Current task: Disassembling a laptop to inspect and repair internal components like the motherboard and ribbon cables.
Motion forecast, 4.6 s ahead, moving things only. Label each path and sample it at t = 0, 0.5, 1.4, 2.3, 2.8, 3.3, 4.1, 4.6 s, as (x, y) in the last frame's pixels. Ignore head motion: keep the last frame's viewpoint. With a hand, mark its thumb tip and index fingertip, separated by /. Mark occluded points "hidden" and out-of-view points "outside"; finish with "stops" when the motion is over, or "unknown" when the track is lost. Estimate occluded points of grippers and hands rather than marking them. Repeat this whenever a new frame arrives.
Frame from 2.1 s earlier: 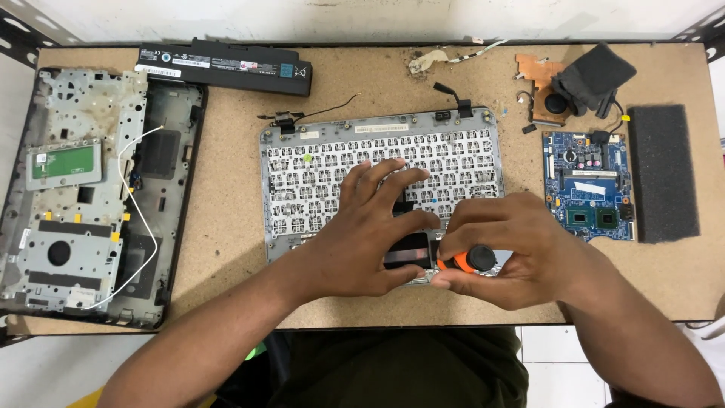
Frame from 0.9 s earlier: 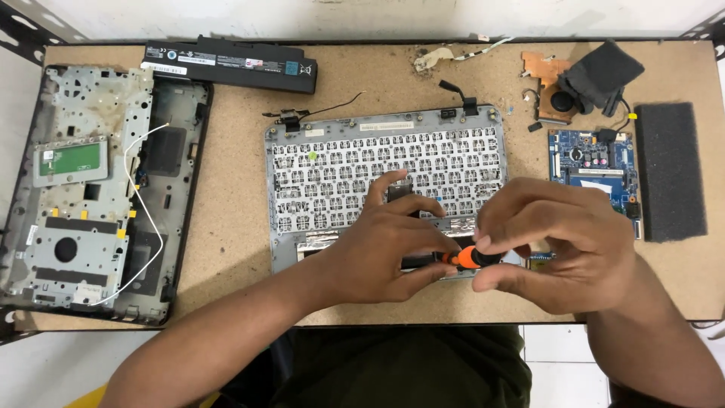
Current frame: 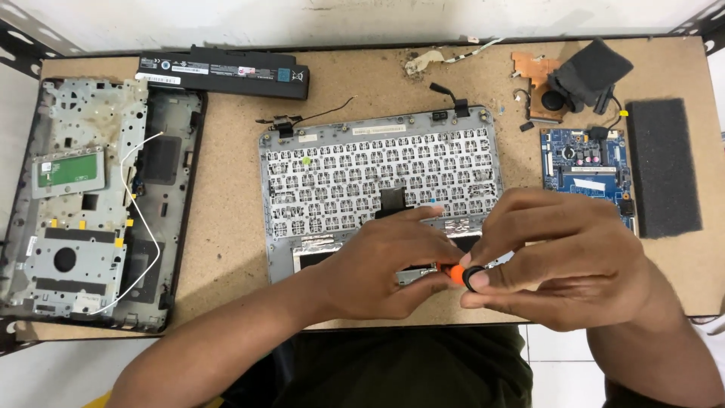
right hand: (468, 308)/(476, 290) (464, 306)/(477, 291) (459, 303)/(471, 292) (459, 301)/(477, 290) (458, 296)/(476, 288) (463, 307)/(474, 292) (465, 296)/(479, 284) (467, 294)/(483, 280)

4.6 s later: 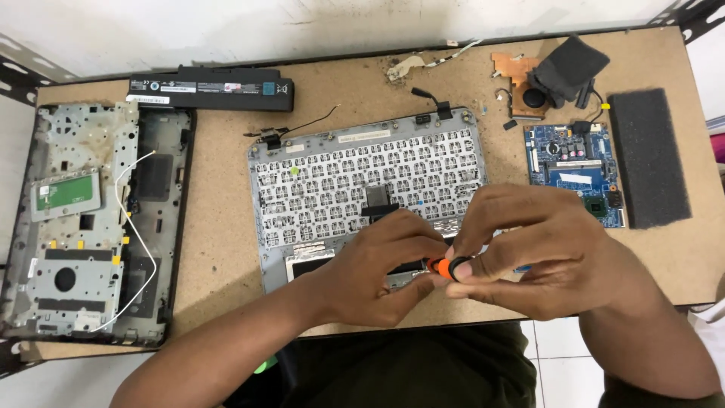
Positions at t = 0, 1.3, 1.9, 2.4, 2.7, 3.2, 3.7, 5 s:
orange and black screwdriver: (444, 267) (446, 264) (445, 259) (442, 269) (438, 273) (438, 273) (436, 271) (539, 146)
left hand: (439, 280)/(453, 257) (439, 275)/(445, 258) (439, 272)/(442, 255) (446, 283)/(433, 263) (444, 282)/(429, 267) (441, 283)/(430, 269) (438, 282)/(425, 273) (420, 248)/(419, 244)
right hand: (448, 295)/(460, 281) (456, 291)/(477, 274) (452, 281)/(487, 275) (446, 296)/(471, 283) (438, 301)/(471, 289) (435, 296)/(469, 291) (433, 298)/(462, 289) (555, 84)/(572, 92)

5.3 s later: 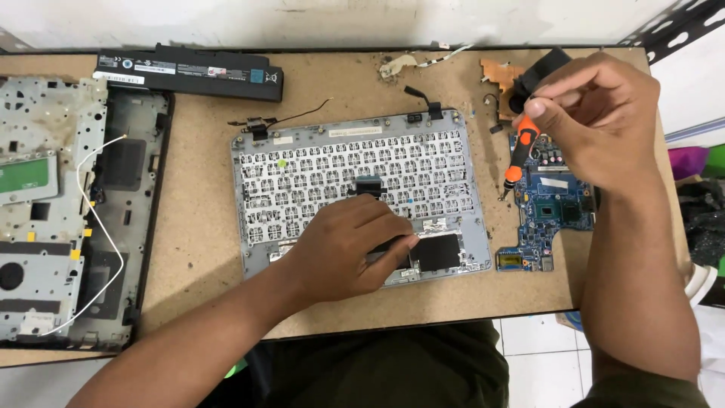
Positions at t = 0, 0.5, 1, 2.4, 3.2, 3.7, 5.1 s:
orange and black screwdriver: (520, 152) (524, 149) (510, 146) (519, 130) (540, 119) (561, 112) hidden
left hand: (413, 241)/(412, 239) (412, 241)/(411, 239) (406, 234)/(408, 230) (420, 222)/(419, 220) (508, 171)/(486, 171) (493, 168)/(487, 173) (134, 121)/(138, 106)
right hand: (527, 100)/(544, 97) (535, 89)/(552, 94) (534, 81)/(552, 83) (544, 62)/(554, 67) (578, 47)/(586, 56) (602, 34)/(610, 48) (476, 122)/(469, 111)

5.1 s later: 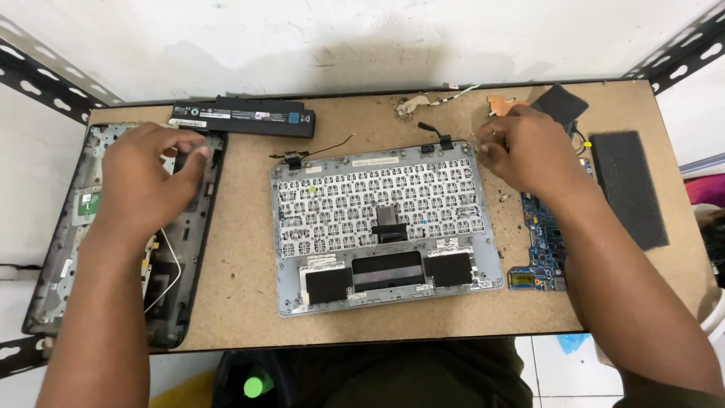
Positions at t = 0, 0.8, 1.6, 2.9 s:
orange and black screwdriver: hidden (555, 119) (537, 131) (304, 213)
left hand: (201, 153)/(205, 141) (206, 174)/(203, 159) (182, 179)/(191, 156) (240, 194)/(238, 194)
right hand: (486, 150)/(480, 139) (540, 110)/(537, 125) (513, 125)/(510, 139) (246, 173)/(241, 181)

